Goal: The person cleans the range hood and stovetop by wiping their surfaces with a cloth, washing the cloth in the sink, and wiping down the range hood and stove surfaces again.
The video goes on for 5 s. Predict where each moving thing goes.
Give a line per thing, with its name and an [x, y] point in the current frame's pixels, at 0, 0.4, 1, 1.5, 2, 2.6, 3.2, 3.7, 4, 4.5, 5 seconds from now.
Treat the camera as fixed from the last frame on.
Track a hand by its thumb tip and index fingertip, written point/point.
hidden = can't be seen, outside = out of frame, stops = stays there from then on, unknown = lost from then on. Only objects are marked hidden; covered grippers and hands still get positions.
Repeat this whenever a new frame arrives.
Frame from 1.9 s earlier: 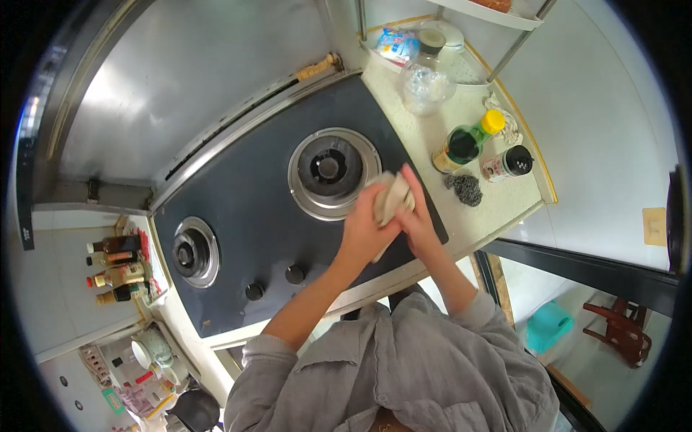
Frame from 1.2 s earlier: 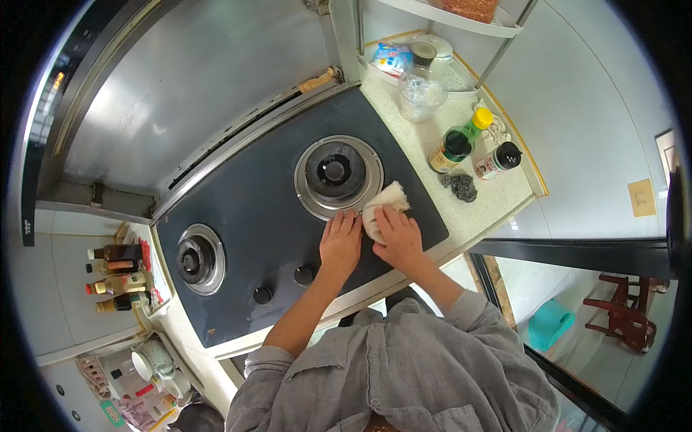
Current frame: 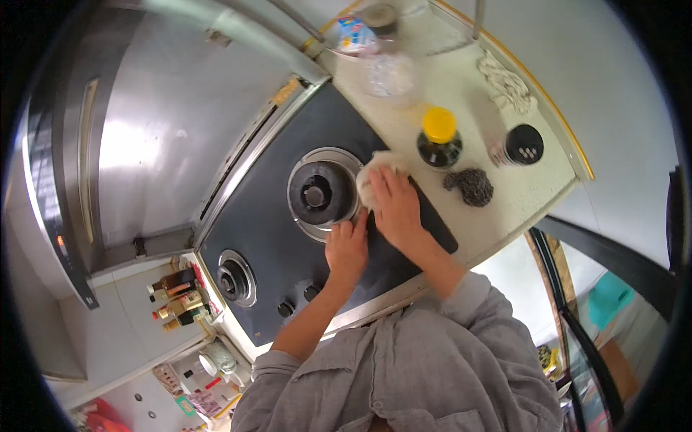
off-white cleaning cloth: [381, 175] [292, 128] [282, 78] [276, 58] [252, 51] [147, 25] [142, 20] [123, 69] [159, 55] [150, 68] [186, 91]
left hand: [363, 232]/[365, 209] [357, 243]/[356, 230] [286, 238]/[269, 222] [290, 235]/[271, 217] [289, 234]/[272, 218] [291, 234]/[273, 218] [291, 234]/[274, 218] [186, 212]/[158, 198] [87, 193]/[65, 182] [37, 219]/[31, 218] [133, 309]/[107, 280]
right hand: [379, 199]/[373, 170] [289, 145]/[275, 130] [275, 84]/[290, 56] [265, 63]/[292, 34] [244, 64]/[253, 30] [146, 40]/[134, 5] [138, 33]/outside [126, 83]/[108, 50] [156, 76]/[149, 42] [149, 85]/[140, 56] [176, 101]/[169, 72]

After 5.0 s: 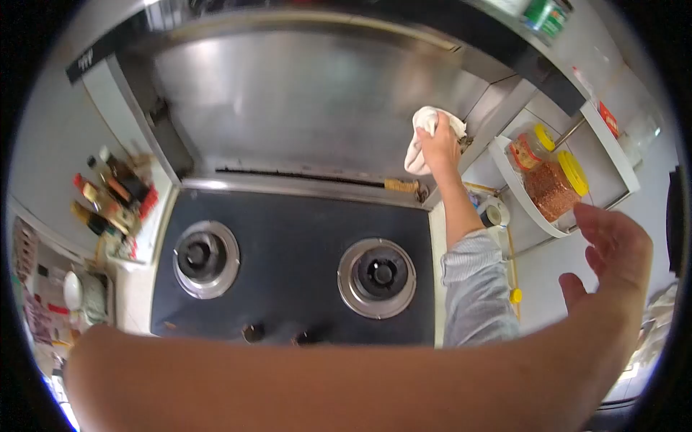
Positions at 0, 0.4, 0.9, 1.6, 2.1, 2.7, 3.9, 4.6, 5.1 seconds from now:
off-white cleaning cloth: [427, 135] [402, 113] [437, 95] [407, 100] [239, 70] [342, 145] [297, 170] [302, 171] [283, 169]
left hand: [468, 260]/[492, 218] [371, 170]/[401, 137] outside [193, 58]/[183, 24] [166, 186]/[159, 165] [184, 211]/[181, 189] [202, 183]/[201, 178] stops
right hand: [418, 128]/[437, 112] [396, 106]/[417, 91] [419, 85]/[451, 91] [415, 124]/[402, 99] [232, 81]/[230, 67] [356, 155]/[345, 145] [311, 174]/[305, 173] [301, 171]/[292, 168] [295, 172]/[286, 169]

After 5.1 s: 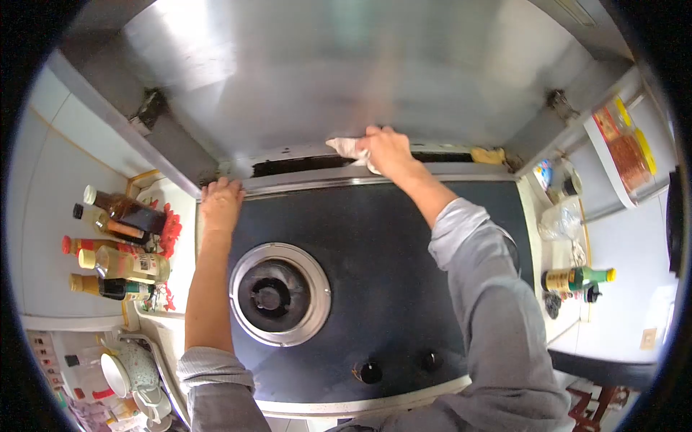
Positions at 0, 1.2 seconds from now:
off-white cleaning cloth: [356, 151] [464, 235]
left hand: [242, 193]/[238, 186] [257, 192]/[245, 178]
right hand: [374, 153]/[360, 151] [473, 250]/[474, 213]

